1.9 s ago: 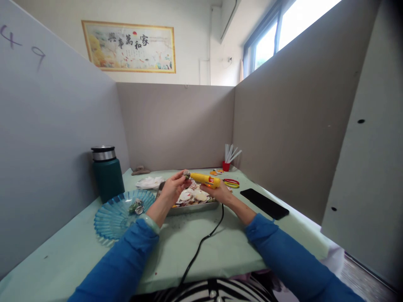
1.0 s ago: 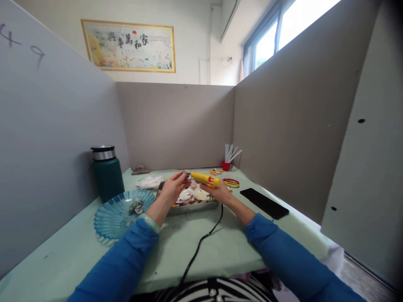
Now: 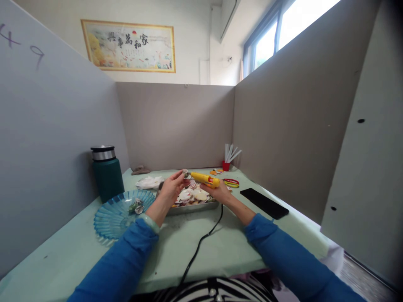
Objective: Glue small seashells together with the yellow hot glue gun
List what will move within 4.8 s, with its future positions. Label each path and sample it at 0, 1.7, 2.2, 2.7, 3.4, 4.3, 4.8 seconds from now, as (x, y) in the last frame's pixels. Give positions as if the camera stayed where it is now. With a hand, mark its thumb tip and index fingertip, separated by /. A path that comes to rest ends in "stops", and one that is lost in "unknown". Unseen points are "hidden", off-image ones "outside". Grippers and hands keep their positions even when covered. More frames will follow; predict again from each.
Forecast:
small grey-green seashell piece: (186, 174) (187, 176) (186, 176) (186, 176) (184, 175) (185, 180) (155, 194)
left hand: (186, 175)/(185, 171) (186, 177)/(186, 171) (187, 177)/(186, 172) (185, 176)/(184, 172) (185, 177)/(184, 170) (186, 178)/(183, 176) (130, 200)/(132, 195)

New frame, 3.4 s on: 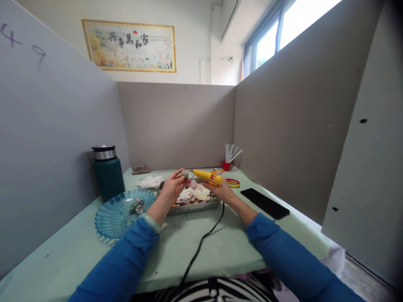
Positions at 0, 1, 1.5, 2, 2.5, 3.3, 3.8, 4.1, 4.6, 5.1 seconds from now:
small grey-green seashell piece: (185, 174) (185, 180) (156, 193) (129, 205) stops
left hand: (186, 177)/(184, 170) (186, 178)/(184, 176) (131, 199)/(132, 195) (129, 191)/(134, 188) (180, 190)/(182, 190) (176, 194)/(179, 194) (175, 196)/(179, 195) (175, 191)/(179, 192) (189, 176)/(187, 176) (188, 174)/(185, 172)

